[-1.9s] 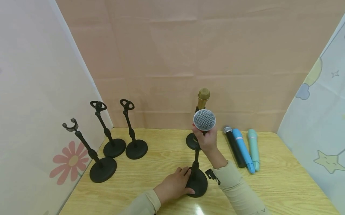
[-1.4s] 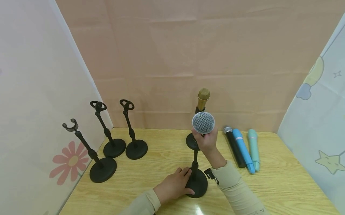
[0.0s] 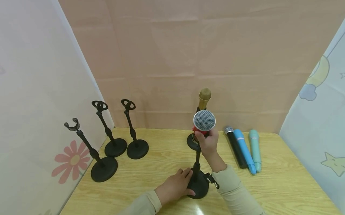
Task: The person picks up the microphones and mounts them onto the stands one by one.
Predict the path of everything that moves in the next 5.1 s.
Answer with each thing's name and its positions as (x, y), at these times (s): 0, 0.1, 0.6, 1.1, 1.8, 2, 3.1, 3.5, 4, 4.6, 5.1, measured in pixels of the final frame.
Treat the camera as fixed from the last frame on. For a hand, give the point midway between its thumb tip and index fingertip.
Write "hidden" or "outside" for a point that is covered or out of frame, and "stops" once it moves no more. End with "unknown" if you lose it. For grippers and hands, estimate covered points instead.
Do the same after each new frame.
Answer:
red microphone with silver mesh head: (203, 125) (204, 127) (203, 129) (205, 131) (204, 131) (205, 131) (204, 131) (204, 131) (204, 131) (203, 131) (201, 146)
left hand: (197, 186) (197, 186) (197, 185) (198, 186) (197, 185) (197, 185) (194, 179) (198, 172) (203, 169) stops
right hand: (200, 128) (201, 129) (196, 133) (197, 134) (195, 135) (198, 134) (200, 171) (198, 181) (200, 187) stops

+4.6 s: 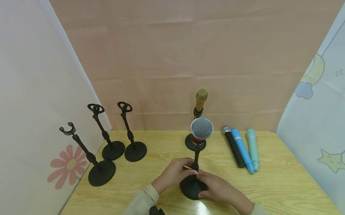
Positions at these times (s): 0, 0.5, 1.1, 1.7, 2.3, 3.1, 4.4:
red microphone with silver mesh head: (201, 132) (199, 147) (199, 147) (199, 147) (195, 144) (185, 133) (176, 119)
black microphone stand with round base: (195, 173) (195, 177) (195, 177) (194, 177) (191, 173) (184, 163) (176, 147)
left hand: (201, 171) (200, 172) (203, 171) (201, 175) (191, 183) (185, 172) (179, 157)
right hand: (200, 189) (200, 189) (199, 189) (199, 189) (197, 185) (189, 174) (182, 158)

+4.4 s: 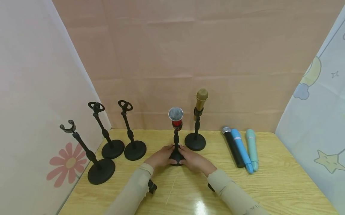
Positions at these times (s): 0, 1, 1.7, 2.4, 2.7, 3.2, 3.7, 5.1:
red microphone with silver mesh head: (176, 118) (174, 111) stops
black microphone stand with round base: (176, 146) (175, 138) (174, 135) stops
left hand: (178, 156) (177, 147) (177, 144) (177, 143) (171, 146) (153, 153) (139, 153) (136, 150)
right hand: (181, 157) (179, 148) (177, 144) (178, 144) (189, 145) (218, 141) (234, 142) (232, 149)

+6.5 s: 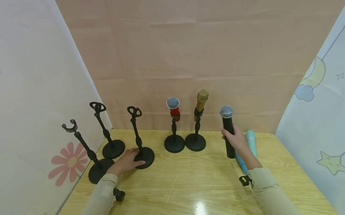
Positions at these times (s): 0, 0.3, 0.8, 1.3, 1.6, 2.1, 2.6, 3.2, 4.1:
black microphone with silver mesh head: (229, 131) (228, 130) (225, 128) (223, 127) (221, 126) (219, 125) (218, 125) (216, 125) (212, 122)
black microphone stand with round base: (139, 142) (141, 144) (146, 148) (151, 151) (156, 155) (162, 158) (169, 162) (177, 167) (186, 170)
left hand: (143, 158) (145, 160) (150, 165) (155, 168) (159, 171) (165, 175) (172, 179) (179, 184) (187, 187)
right hand: (227, 129) (225, 128) (223, 127) (220, 127) (218, 127) (216, 128) (214, 128) (212, 129) (206, 127)

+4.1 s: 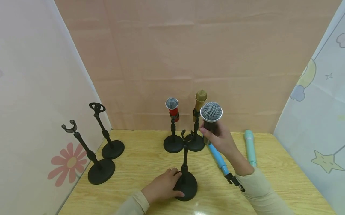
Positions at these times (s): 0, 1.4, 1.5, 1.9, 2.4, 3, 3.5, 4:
black microphone with silver mesh head: (210, 122) (200, 118) (200, 118) (196, 119) (193, 123) (193, 126) (193, 132) (193, 133)
right hand: (205, 126) (193, 123) (192, 123) (189, 123) (185, 125) (185, 131) (183, 134) (185, 136)

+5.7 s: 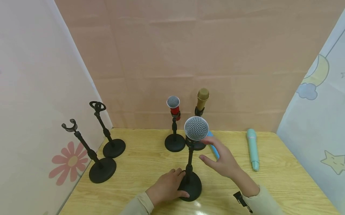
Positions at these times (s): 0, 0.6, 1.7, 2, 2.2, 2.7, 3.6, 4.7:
left hand: (190, 187) (190, 187) (189, 187) (187, 186) (187, 183) (193, 171) (196, 173) (196, 172)
right hand: (204, 151) (196, 168) (192, 183) (194, 187) stops

